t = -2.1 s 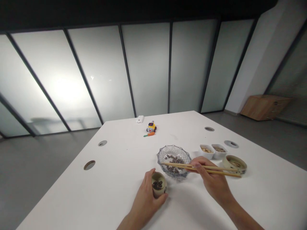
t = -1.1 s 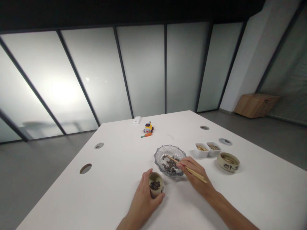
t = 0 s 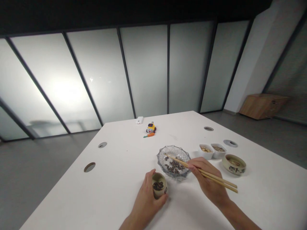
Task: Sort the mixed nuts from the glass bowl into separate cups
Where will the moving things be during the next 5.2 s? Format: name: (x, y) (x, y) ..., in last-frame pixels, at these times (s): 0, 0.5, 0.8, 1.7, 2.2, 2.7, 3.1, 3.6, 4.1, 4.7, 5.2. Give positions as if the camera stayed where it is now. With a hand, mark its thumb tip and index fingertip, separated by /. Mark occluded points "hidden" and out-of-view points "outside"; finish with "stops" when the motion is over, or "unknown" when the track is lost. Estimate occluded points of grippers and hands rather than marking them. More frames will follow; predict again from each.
pair of wooden chopsticks: (201, 172) (190, 174) (186, 174) (186, 174) (185, 175) (184, 174) (186, 174) (185, 173) (186, 174) (186, 174) (188, 173)
right hand: (190, 165)/(186, 168) (181, 170)/(180, 172) (179, 172)/(176, 174) (178, 171)/(176, 173) (178, 171)/(175, 173) (177, 171)/(176, 174) (178, 171)/(175, 173) (179, 169)/(178, 172) (179, 170)/(177, 172) (179, 170)/(177, 174) (181, 169)/(179, 171)

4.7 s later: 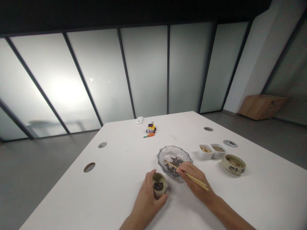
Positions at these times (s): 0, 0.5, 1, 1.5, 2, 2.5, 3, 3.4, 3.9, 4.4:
pair of wooden chopsticks: (187, 174) (189, 173) (190, 172) (189, 171) (190, 173) (189, 174) (201, 169) (191, 176) (189, 177) (188, 177)
right hand: (179, 171)/(178, 174) (181, 169)/(179, 172) (182, 167)/(182, 171) (181, 168)/(181, 172) (182, 168)/(181, 172) (181, 169)/(180, 173) (192, 161)/(190, 168) (182, 172)/(182, 177) (181, 174)/(181, 179) (180, 174)/(179, 177)

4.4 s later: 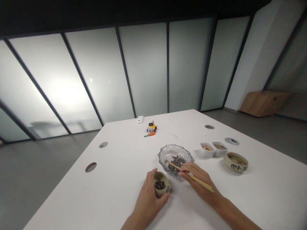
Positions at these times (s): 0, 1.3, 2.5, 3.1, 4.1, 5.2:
pair of wooden chopsticks: (189, 176) (189, 174) (200, 170) (189, 174) (191, 176) (194, 176)
right hand: (181, 173)/(180, 176) (181, 171)/(180, 174) (188, 164)/(185, 168) (181, 171)/(180, 173) (183, 171)/(180, 174) (186, 170)/(183, 172)

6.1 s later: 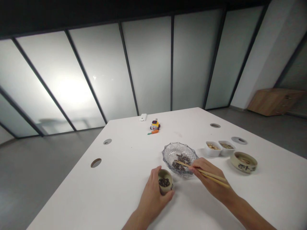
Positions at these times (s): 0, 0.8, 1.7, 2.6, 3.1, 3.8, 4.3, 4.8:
pair of wooden chopsticks: (201, 172) (212, 166) (206, 167) (203, 167) (208, 167) (207, 168) (201, 170) (200, 169)
right hand: (191, 167)/(191, 172) (201, 158)/(199, 163) (197, 163)/(196, 166) (195, 164)/(193, 166) (198, 162)/(197, 164) (194, 163)/(194, 164) (192, 166)/(190, 168) (192, 165)/(190, 167)

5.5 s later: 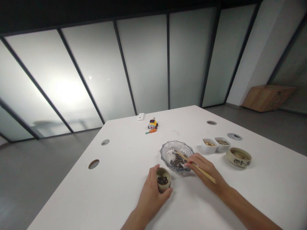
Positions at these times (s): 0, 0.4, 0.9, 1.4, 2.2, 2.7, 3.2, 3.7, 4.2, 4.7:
pair of wooden chopsticks: (196, 167) (195, 167) (194, 166) (202, 165) (177, 195) (177, 196) (190, 198) (197, 162) (197, 164) (203, 168)
small beige ceramic cup: (163, 180) (163, 180) (163, 180) (163, 180) (138, 169) (140, 170) (148, 174) (149, 174) (148, 173) (153, 177)
left hand: (168, 190)/(161, 167) (167, 189)/(161, 166) (168, 190)/(161, 167) (168, 190)/(160, 167) (143, 168)/(131, 160) (145, 170)/(134, 160) (153, 178)/(142, 160) (153, 179)/(144, 161) (153, 179)/(144, 161) (157, 185)/(149, 163)
right hand: (187, 164)/(187, 167) (187, 165)/(185, 166) (186, 163)/(184, 166) (192, 160)/(190, 162) (167, 189)/(167, 191) (166, 190)/(168, 194) (177, 190)/(176, 189) (187, 160)/(188, 162) (188, 161)/(187, 164) (189, 162)/(189, 165)

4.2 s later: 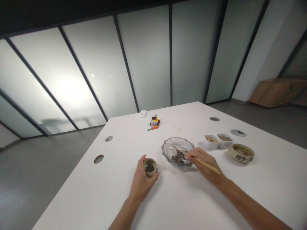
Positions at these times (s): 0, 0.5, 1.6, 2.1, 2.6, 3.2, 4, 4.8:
pair of wooden chopsticks: (197, 160) (203, 163) (197, 160) (196, 161) (194, 160) (192, 162) (196, 164) (195, 164)
left hand: (155, 173)/(146, 156) (159, 179)/(150, 158) stops

